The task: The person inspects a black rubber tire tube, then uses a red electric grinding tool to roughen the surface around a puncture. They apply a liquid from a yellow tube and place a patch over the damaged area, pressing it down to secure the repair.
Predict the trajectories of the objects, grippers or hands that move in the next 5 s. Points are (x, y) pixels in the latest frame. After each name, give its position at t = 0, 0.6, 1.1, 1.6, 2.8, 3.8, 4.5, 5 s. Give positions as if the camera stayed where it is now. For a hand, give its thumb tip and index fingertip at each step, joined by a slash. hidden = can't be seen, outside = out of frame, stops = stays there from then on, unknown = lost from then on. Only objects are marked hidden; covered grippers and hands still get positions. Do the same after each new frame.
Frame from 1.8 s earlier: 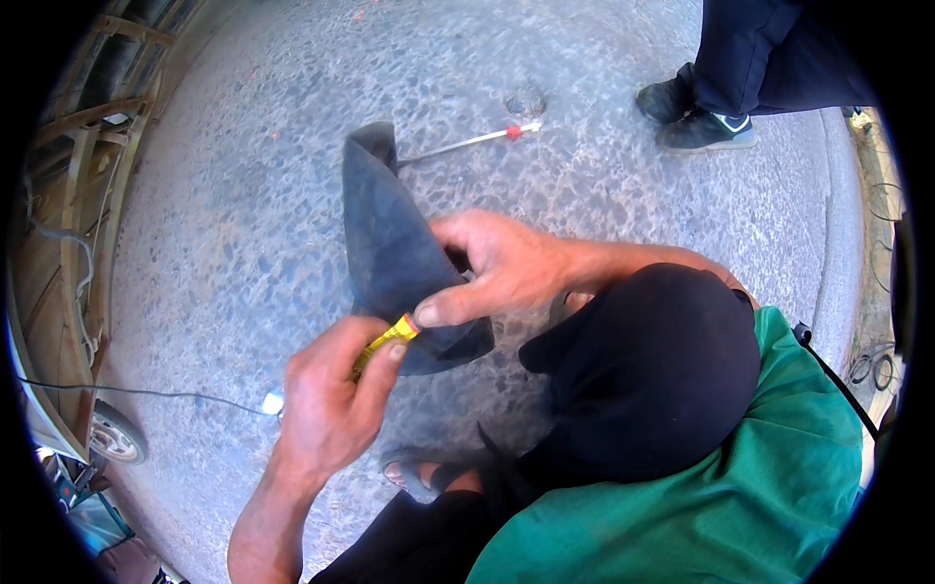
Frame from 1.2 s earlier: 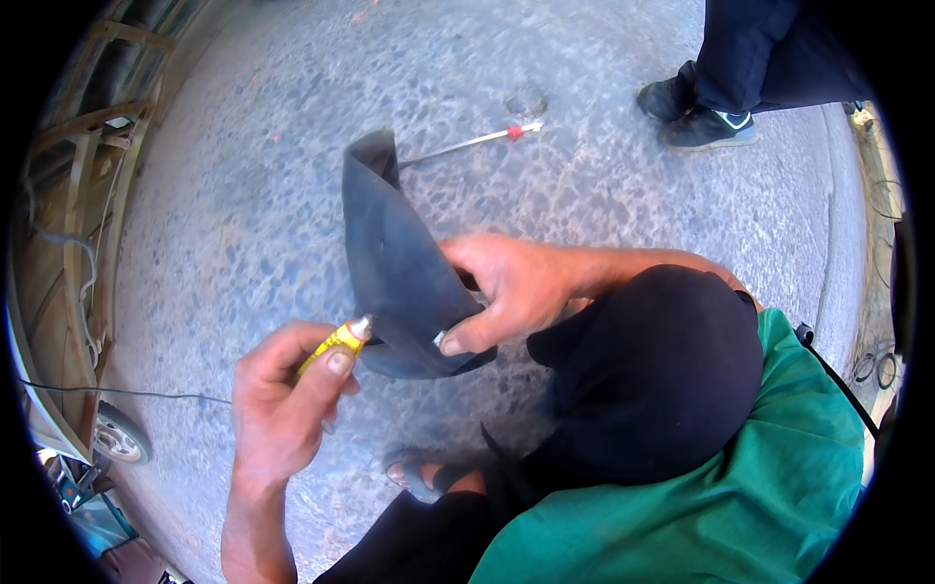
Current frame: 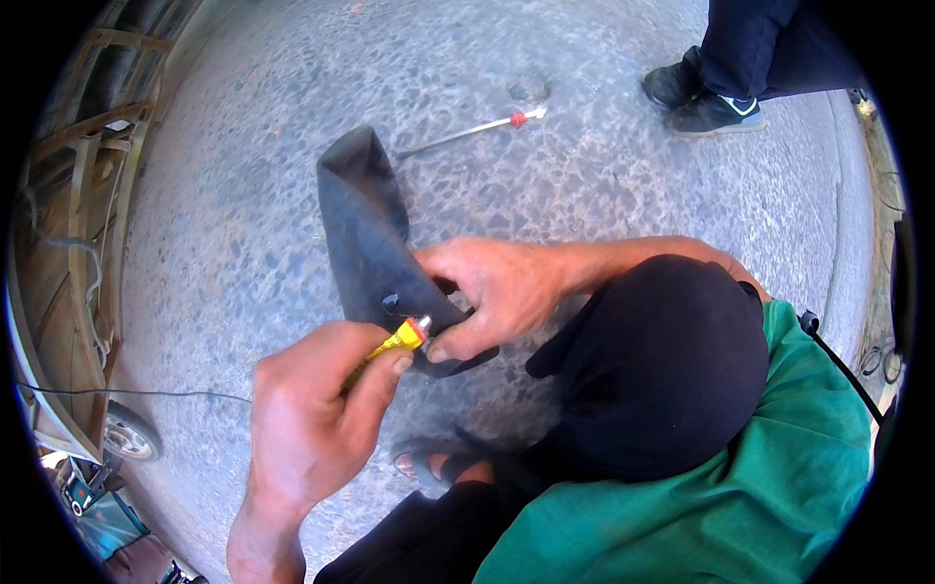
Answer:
black rubber inner tube: (373, 260) (393, 253) (393, 256) (389, 261) (408, 243) (401, 251) (404, 242) (394, 243)
yellow glue tube: (400, 340) (386, 352) (388, 354) (402, 340) (368, 405) stops
small white glue cap: (428, 350) (417, 312) (416, 317) hidden hidden hidden hidden hidden
orange repair patch on film: (279, 398) (279, 398) (279, 398) (279, 398) (279, 398) (279, 371) (357, 316) (400, 329)
silver foil patch backing: (279, 398) (279, 398) (279, 398) (279, 398) (279, 398) (280, 371) (367, 321) (407, 334)
left hand: (389, 356)/(383, 350) (387, 363)/(388, 357) (392, 366)/(391, 361) (388, 363)/(387, 347) (342, 394)/(338, 386) (274, 381)/(270, 378) (360, 332)/(366, 326) (388, 330)/(395, 333)
right hand: (445, 360)/(391, 317) (428, 326)/(383, 269) (427, 331)/(393, 280) (416, 328)/(397, 294) (448, 273)/(413, 227) (446, 315)/(395, 287) (418, 329)/(371, 262) (411, 323)/(378, 280)

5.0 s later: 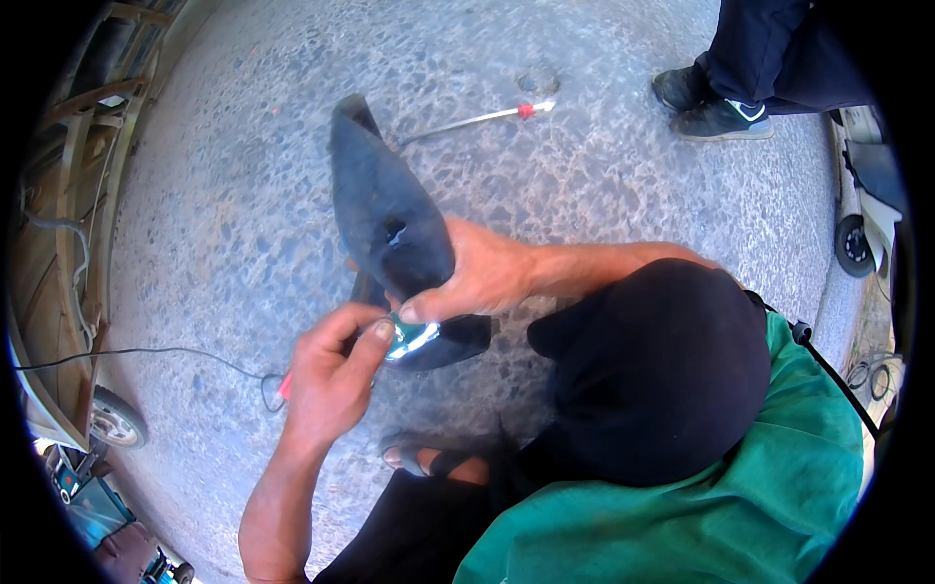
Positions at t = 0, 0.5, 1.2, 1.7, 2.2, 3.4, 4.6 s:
black rubber inner tube: (394, 234) (387, 236) (413, 216) (396, 227) (392, 234) (387, 241) (393, 233)
orange repair patch on film: (411, 336) (412, 350) (406, 292) (388, 314) (370, 321) (330, 332) (377, 191)
silver foil patch backing: (411, 336) (416, 342) (395, 290) (385, 305) hidden (343, 378) (343, 378)
left hand: (385, 325)/(392, 329) (383, 328)/(384, 328) (316, 343)/(312, 336) (373, 331)/(376, 315) (359, 312)/(352, 317) (318, 333)/(328, 315) (324, 247)/(322, 241)
right hand: (410, 319)/(374, 271) (403, 326)/(366, 276) (389, 265)/(369, 225) (376, 281)/(360, 241) (378, 303)/(360, 253) (385, 316)/(346, 248) (424, 279)/(388, 234)

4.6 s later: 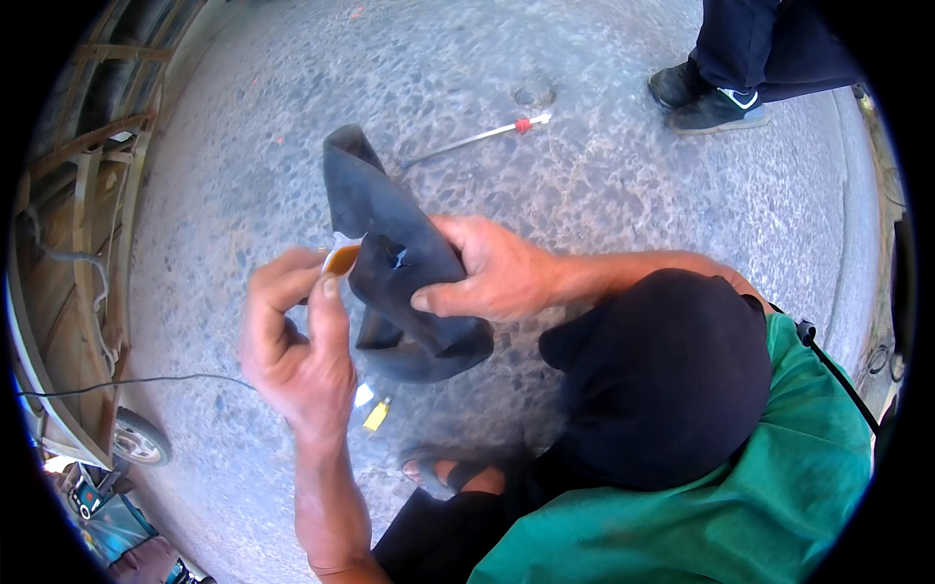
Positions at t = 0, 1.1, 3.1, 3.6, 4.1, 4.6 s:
black rubber inner tube: (394, 260) (372, 228) stops
orange repair patch on film: (342, 257) (390, 257) (395, 253) (389, 253) (389, 259) (413, 271)
left hand: (328, 279)/(326, 274) (397, 295)/(398, 277) (450, 319)/(405, 264) (446, 321)/(400, 268) (435, 317)/(389, 262) (461, 338)/(412, 273)
right hand: (425, 302)/(390, 261) (414, 324)/(389, 286) (411, 327)/(382, 272) (412, 328)/(381, 274) stops

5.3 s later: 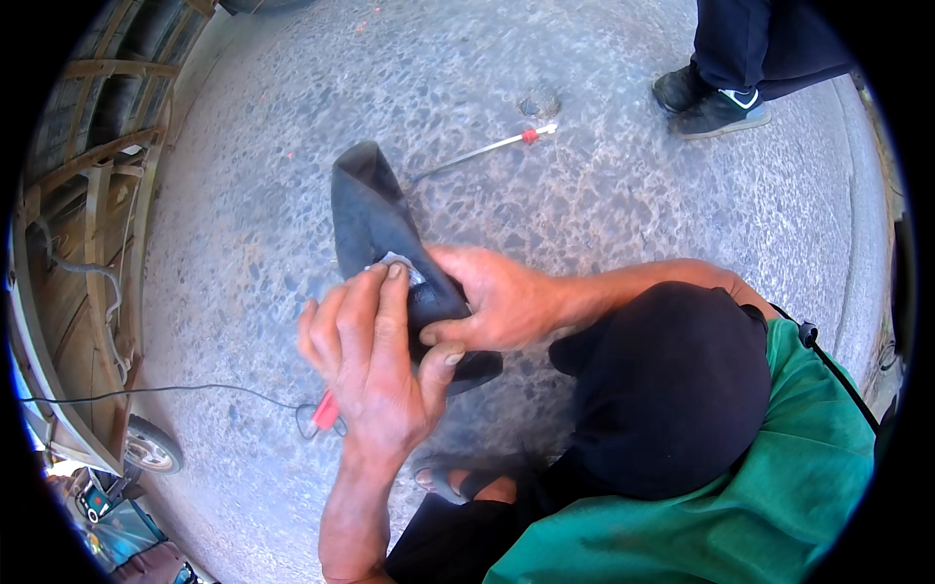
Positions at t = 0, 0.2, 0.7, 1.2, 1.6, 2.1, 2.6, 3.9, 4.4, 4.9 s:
black rubber inner tube: (380, 242) (386, 249) (386, 249) (403, 269) (404, 273) (404, 277) (426, 266) (430, 254) (439, 230) (404, 111)
orange repair patch on film: (397, 270) (392, 277) (408, 278) (393, 276) (379, 282) (320, 298) (306, 323) (314, 289) hidden hidden
left hand: (462, 338)/(398, 274) (456, 339)/(391, 280) (464, 346)/(402, 286) (380, 334)/(367, 305) (370, 322)/(365, 309) (300, 325)/(308, 311) (299, 328)/(302, 325) (304, 315)/(303, 315) (343, 285)/(335, 270) (402, 252)/(337, 201)
right hand: (425, 346)/(390, 286) (427, 343)/(391, 288) (431, 333)/(395, 286) (428, 316)/(401, 269) (428, 325)/(401, 281) (432, 320)/(398, 266) (457, 290)/(423, 229) (466, 278)/(434, 228) (464, 252)/(428, 197) (485, 276)/(365, 156)

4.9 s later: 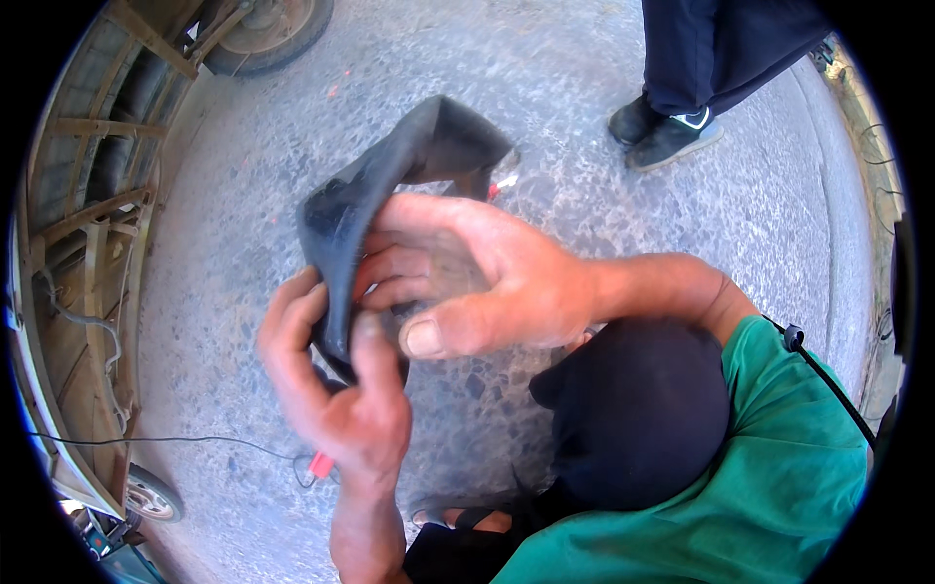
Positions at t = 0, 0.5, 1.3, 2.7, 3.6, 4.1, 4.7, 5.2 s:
black rubber inner tube: (358, 212) (355, 247) (348, 221) (371, 242) (421, 266) (418, 246) (419, 222) (412, 220)
left hand: (369, 321)/(315, 283) (285, 244)/(304, 241) (279, 299)/(285, 294) (255, 341)/(260, 336) (274, 327)/(278, 324) (309, 340)/(301, 317) (333, 336)/(326, 313) (330, 343)/(328, 324)
right hand: (415, 343)/(331, 252) (490, 237)/(467, 173) (462, 190)/(441, 136) (423, 195)/(403, 194) (497, 221)/(466, 221) (511, 178)/(472, 187) (541, 139)/(506, 153) (542, 134)/(516, 144)

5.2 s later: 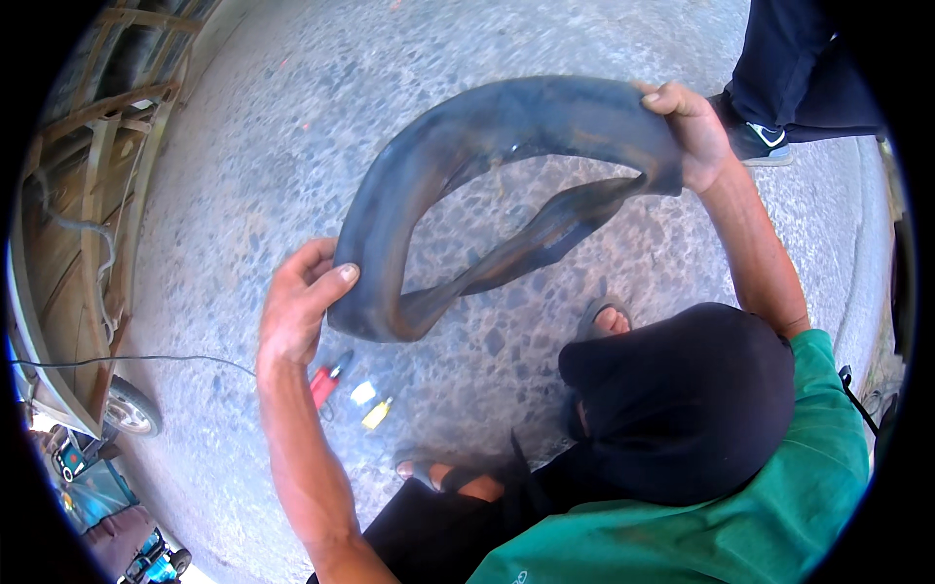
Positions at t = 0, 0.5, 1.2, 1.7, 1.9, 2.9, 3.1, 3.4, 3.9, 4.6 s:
black rubber inner tube: (482, 146) (501, 133) (482, 175) (505, 192) (503, 192) (500, 190) (505, 191) (511, 193) (499, 170) (489, 220)
left hand: (353, 270)/(352, 247) (346, 282)/(342, 249) (341, 283)/(335, 271) (329, 262)/(323, 264) (328, 260)/(321, 261) (314, 256)/(299, 235) (326, 261)/(312, 239) (335, 271)/(324, 254) (327, 268)/(328, 252) (274, 231)/(291, 250)
right hand: (645, 96)/(612, 97) (650, 111)/(615, 104) (644, 130)/(642, 126) (653, 136)/(654, 121) (649, 131)/(652, 121) (657, 128)/(660, 119) (655, 121)/(659, 115) (656, 114)/(659, 106) (629, 124)/(608, 114) (592, 174)/(551, 174)

